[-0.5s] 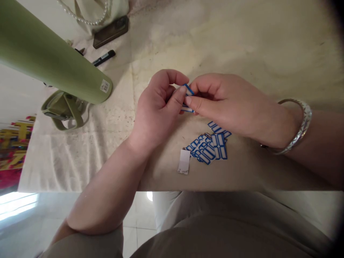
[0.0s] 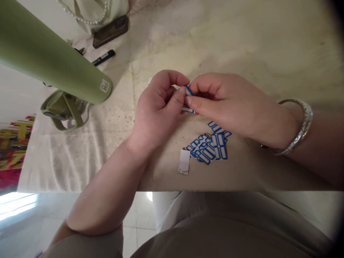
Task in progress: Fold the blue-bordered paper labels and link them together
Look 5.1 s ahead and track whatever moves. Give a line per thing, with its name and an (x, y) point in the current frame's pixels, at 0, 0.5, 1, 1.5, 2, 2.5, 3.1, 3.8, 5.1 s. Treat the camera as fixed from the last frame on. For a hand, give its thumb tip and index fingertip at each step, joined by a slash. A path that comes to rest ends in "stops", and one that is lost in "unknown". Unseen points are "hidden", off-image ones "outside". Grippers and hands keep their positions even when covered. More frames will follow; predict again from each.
blue-bordered paper labels: (189, 99) (188, 99) (188, 100) (188, 100) (187, 99) (187, 99) (188, 97) (184, 86) (183, 90)
left hand: (187, 90)/(189, 87) (185, 92)/(189, 88) (188, 96)/(191, 89) (187, 97)/(191, 90) (187, 97)/(188, 85) (187, 97)/(191, 90) (190, 94)/(189, 87) (180, 89)/(183, 86) (181, 84)/(176, 94)
right hand: (187, 101)/(197, 109) (190, 101)/(198, 109) (191, 105)/(198, 110) (191, 106)/(196, 110) (190, 105)/(198, 111) (188, 105)/(194, 112) (190, 100)/(192, 109) (188, 82)/(191, 98) (186, 77)/(190, 98)

